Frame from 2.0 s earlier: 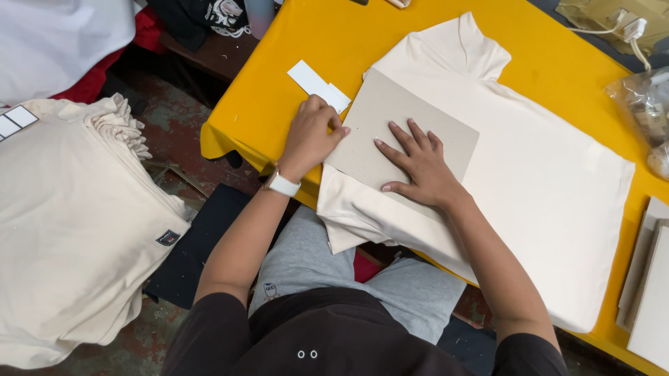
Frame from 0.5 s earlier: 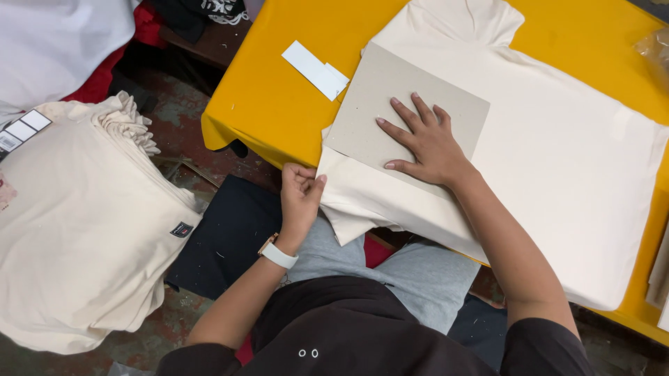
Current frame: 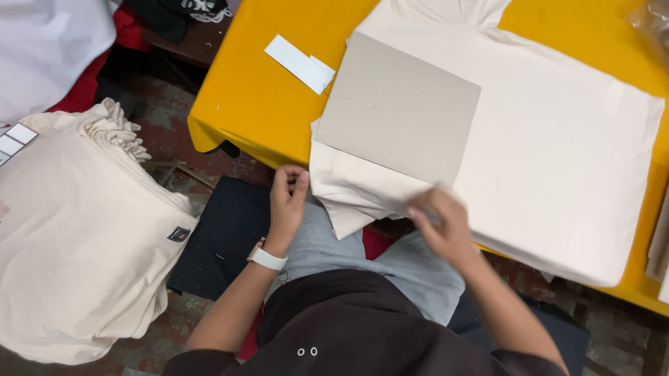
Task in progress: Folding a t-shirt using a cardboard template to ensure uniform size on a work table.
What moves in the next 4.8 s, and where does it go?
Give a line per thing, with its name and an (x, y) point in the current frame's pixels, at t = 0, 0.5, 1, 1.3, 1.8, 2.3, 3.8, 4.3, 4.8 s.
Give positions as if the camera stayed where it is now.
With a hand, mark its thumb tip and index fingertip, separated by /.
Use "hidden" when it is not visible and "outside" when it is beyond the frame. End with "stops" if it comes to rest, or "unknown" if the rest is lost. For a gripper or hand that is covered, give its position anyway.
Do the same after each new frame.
cream t-shirt: (488, 141) (490, 149) (492, 145) (492, 145) (487, 153) (488, 150) (494, 139) (497, 122) (482, 114)
grey cardboard template: (399, 110) (399, 110) (399, 110) (399, 110) (399, 114) (398, 112) (438, 92) stops
left hand: (305, 176)/(304, 168) (318, 183)/(322, 183) (327, 180)/(322, 145) (311, 200)/(302, 184) (353, 216)/(349, 184) (351, 220)/(350, 191) (384, 78)/(371, 80) (380, 71)/(363, 73) (376, 72)/(358, 76)
right hand: (395, 214)/(398, 190) (431, 228)/(430, 221) (411, 240)/(403, 241) (406, 210)/(396, 186) (369, 154)/(357, 112) (367, 151)/(357, 109) (479, 221)/(490, 199) (585, 257)/(581, 235) (624, 197)/(636, 195)

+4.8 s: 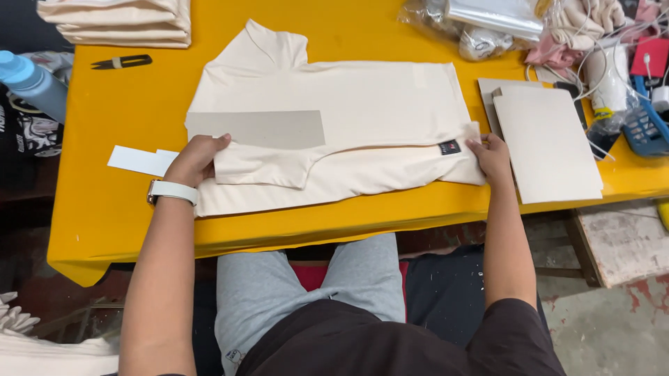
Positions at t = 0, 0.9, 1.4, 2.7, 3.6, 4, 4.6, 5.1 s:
cream t-shirt: (340, 131) (345, 139) (337, 130) (338, 135) (331, 146) (338, 159) (340, 150) (346, 155)
left hand: (234, 137)/(224, 145) (227, 120)/(241, 138) (237, 126)/(238, 125) (266, 139)/(255, 112) (262, 150)/(251, 124) (198, 105)/(197, 108) (284, 146)/(262, 119) (283, 146)/(259, 119)
right hand: (473, 142)/(480, 137) (319, 114)/(320, 102) (272, 129)/(262, 123) (266, 137)/(255, 112) (285, 202)/(289, 201) (260, 224)/(276, 216) (303, 209)/(308, 200) (495, 137)/(511, 131)

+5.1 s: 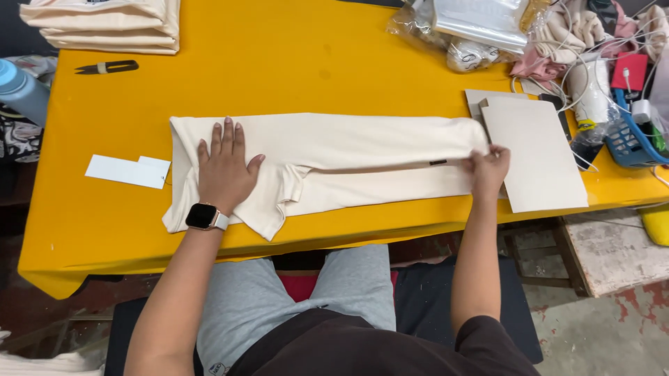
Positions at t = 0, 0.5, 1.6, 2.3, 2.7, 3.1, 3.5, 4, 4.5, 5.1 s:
cream t-shirt: (329, 165) (319, 165) (320, 167) (321, 164) (322, 166) (324, 167) (333, 165) (342, 163) (337, 171) (338, 165)
left hand: (265, 156)/(240, 129) (253, 157)/(240, 132) (242, 156)/(238, 129) (245, 159)/(230, 130) (246, 160)/(228, 125) (247, 157)/(234, 131) (231, 159)/(226, 137) (192, 112)/(192, 114) (175, 223)/(150, 213) (267, 155)/(253, 129)
right hand: (478, 148)/(493, 142) (432, 140)/(439, 123) (297, 138)/(301, 123) (299, 135)/(297, 118) (300, 131)/(303, 113) (299, 137)/(292, 127) (232, 155)/(220, 130) (220, 172)/(215, 142) (221, 177)/(214, 147) (277, 159)/(260, 151)

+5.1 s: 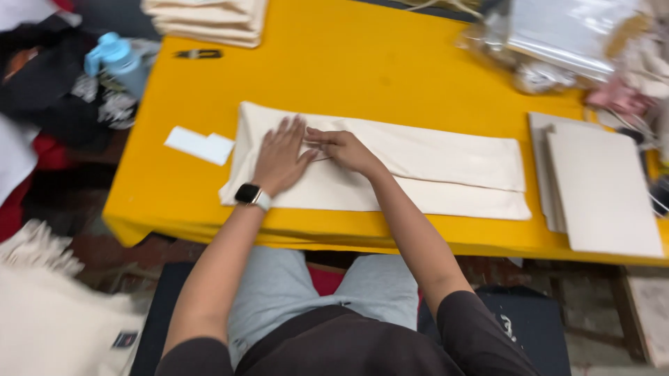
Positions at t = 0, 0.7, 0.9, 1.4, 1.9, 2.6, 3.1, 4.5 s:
cream t-shirt: (382, 167) (362, 165) (318, 153) (281, 154) (361, 170) (355, 170) (351, 166) (348, 165)
left hand: (316, 147)/(307, 122) (319, 159)/(312, 134) (313, 163)/(309, 135) (304, 158)/(299, 142) (308, 128)/(307, 131) (306, 123)/(301, 122) (359, 165)/(357, 140) (300, 112)/(296, 120)
right hand: (324, 153)/(310, 143) (489, 161)/(512, 154) (342, 98)/(352, 77) (359, 120)/(360, 116) (426, 210)/(427, 208) (383, 113)/(387, 111) (390, 113)/(393, 111) (385, 119)/(385, 112)

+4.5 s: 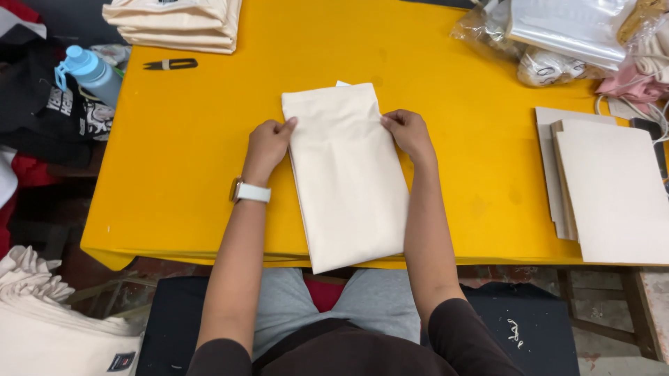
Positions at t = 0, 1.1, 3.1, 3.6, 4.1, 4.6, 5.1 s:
cream t-shirt: (345, 178) (374, 71) (352, 151) (362, 166) (373, 184) (376, 166) (376, 169)
left hand: (290, 125)/(287, 132) (311, 26)/(296, 28) (373, 205)/(371, 189) unknown
right hand: (383, 126)/(383, 118) (483, 25)/(522, 16) unknown

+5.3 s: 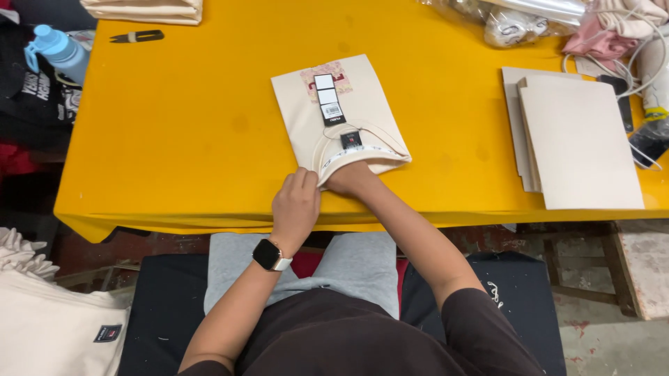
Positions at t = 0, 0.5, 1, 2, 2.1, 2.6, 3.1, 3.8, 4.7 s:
left hand: (314, 188)/(312, 186) (306, 209)/(315, 195) (371, 203)/(380, 187) (384, 188)/(376, 173) (368, 202)/(372, 180) (323, 192)/(325, 198) (324, 188)/(322, 166) (402, 163)/(397, 158) (388, 188)/(379, 181)
right hand: (318, 170)/(319, 166) (348, 187)/(341, 176) (377, 158)/(377, 131) (410, 173)/(425, 151) (411, 174)/(420, 163) (316, 169)/(326, 165) (395, 188)/(394, 170) (414, 163)/(412, 161) (409, 168)/(408, 165)

